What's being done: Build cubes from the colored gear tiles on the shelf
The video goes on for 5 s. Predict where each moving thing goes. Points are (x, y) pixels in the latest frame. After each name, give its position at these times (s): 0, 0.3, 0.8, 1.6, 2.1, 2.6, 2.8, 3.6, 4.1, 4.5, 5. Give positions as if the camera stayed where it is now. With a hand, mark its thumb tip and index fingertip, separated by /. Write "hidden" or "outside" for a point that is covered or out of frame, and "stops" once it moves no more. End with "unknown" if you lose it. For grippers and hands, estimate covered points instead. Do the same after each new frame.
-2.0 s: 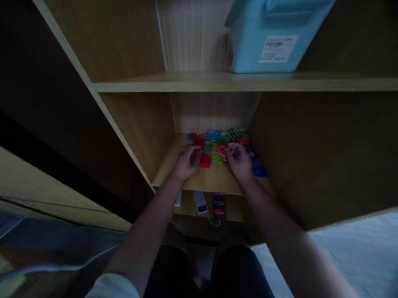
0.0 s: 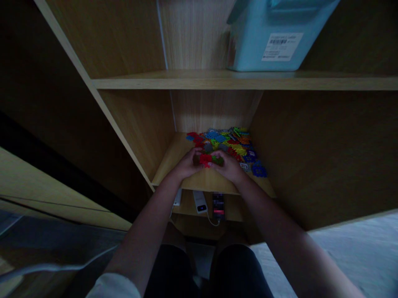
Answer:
red gear tile: (234, 153) (234, 153) (234, 153) (231, 150) (229, 148) (219, 149) (209, 156) stops
left hand: (205, 166)/(203, 150) (206, 166)/(203, 151) (205, 166)/(203, 151) (202, 162)/(201, 150) (202, 161)/(201, 150) (203, 158)/(202, 148) (206, 160)/(208, 152) (200, 156)/(204, 152) (206, 166)/(202, 150) stops
right hand: (209, 164)/(211, 157) (209, 163)/(211, 157) (209, 164)/(210, 157) (225, 154)/(226, 155) (233, 151)/(228, 147) (222, 152)/(221, 151) (215, 159)/(211, 158) (212, 160)/(213, 157) stops

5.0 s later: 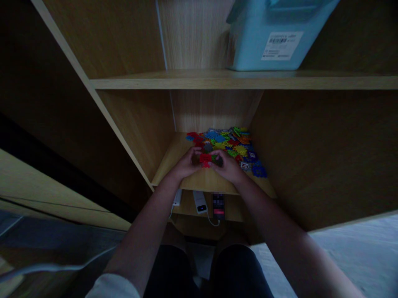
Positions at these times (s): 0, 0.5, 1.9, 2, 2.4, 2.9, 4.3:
red gear tile: (234, 142) (234, 142) (228, 144) (220, 146) (208, 155) stops
left hand: (205, 165)/(201, 150) (204, 164)/(202, 149) (198, 158)/(198, 150) (198, 157)/(198, 149) (202, 157)/(201, 150) (201, 159)/(207, 154) (205, 164)/(202, 149)
right hand: (210, 163)/(211, 156) (226, 152)/(225, 151) (230, 151)/(226, 143) (227, 151)/(221, 147) (216, 158)/(210, 156) (215, 161)/(208, 161) (212, 161)/(213, 155)

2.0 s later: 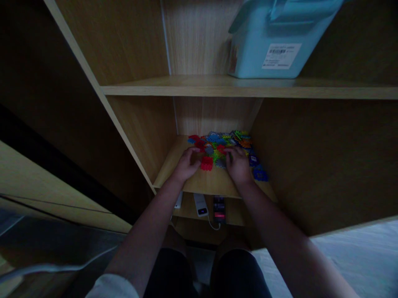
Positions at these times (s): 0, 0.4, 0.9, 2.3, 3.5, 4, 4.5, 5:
red gear tile: (221, 149) (210, 158) (208, 160) stops
red gear tile: (200, 147) (200, 147) (200, 147) (200, 147) (200, 147) (200, 147) (200, 147) (194, 153)
left hand: (200, 159)/(199, 152) (204, 159)/(203, 153) (203, 162)/(208, 157) (207, 167)/(204, 152) (207, 168)/(204, 153) (192, 158)/(195, 153) (195, 156)/(199, 150) (196, 157)/(193, 157)
right hand: (228, 154)/(222, 150) (217, 161)/(211, 159) (216, 164)/(210, 164) (213, 164)/(214, 158) (211, 165)/(212, 157) (220, 156)/(217, 156) (220, 158)/(215, 158) (221, 160)/(217, 161)

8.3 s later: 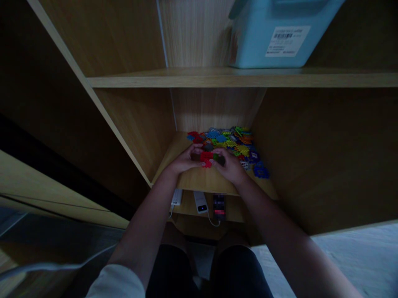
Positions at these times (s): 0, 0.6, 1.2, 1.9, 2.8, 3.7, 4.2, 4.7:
red gear tile: (198, 140) (198, 140) (198, 140) (198, 140) (194, 145) (191, 149) (189, 150) (183, 142)
left hand: (205, 165)/(204, 147) (205, 164)/(203, 148) (205, 164)/(204, 148) (192, 147)/(192, 146) (196, 149)/(197, 144) unknown
right hand: (211, 160)/(212, 153) (211, 161)/(211, 154) (211, 161)/(211, 154) (218, 154)/(216, 151) stops

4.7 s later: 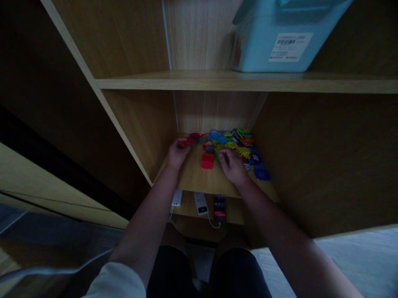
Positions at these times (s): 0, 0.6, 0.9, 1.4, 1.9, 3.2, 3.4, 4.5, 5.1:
red gear tile: (186, 143) (204, 154) (207, 158) (209, 154) (208, 157) stops
left hand: (191, 144)/(188, 141) (199, 158)/(199, 155) (202, 162)/(202, 159) (203, 162)/(200, 146) (206, 166)/(204, 151) (206, 165)/(205, 151) (206, 165)/(205, 151) (192, 152)/(194, 150) (203, 157)/(204, 150)
right hand: (220, 155)/(218, 155) (209, 167)/(206, 155) (208, 167)/(206, 162) (214, 160)/(216, 155) (213, 163)/(214, 156) (213, 164)/(213, 155) (213, 164)/(213, 155) (216, 159)/(214, 153) (218, 160)/(214, 150)

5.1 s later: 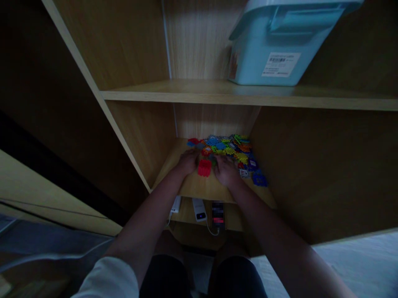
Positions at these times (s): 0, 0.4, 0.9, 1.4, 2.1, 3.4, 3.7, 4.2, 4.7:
red gear tile: (205, 153) (203, 157) (200, 158) (195, 159) (189, 152) (205, 163) (207, 160) (206, 162) (206, 163)
left hand: (201, 162)/(202, 156) (201, 161)/(202, 158) (199, 162)/(199, 159) (198, 161)/(197, 160) (193, 156)/(191, 149) (203, 162)/(195, 161) (198, 154)/(196, 152) (201, 172)/(202, 157) (201, 171)/(202, 157)
right hand: (217, 166)/(213, 156) (216, 166)/(214, 163) (214, 167)/(209, 160) (212, 167)/(210, 161) (215, 167)/(210, 160) (206, 173)/(206, 165) (210, 168)/(211, 162) stops

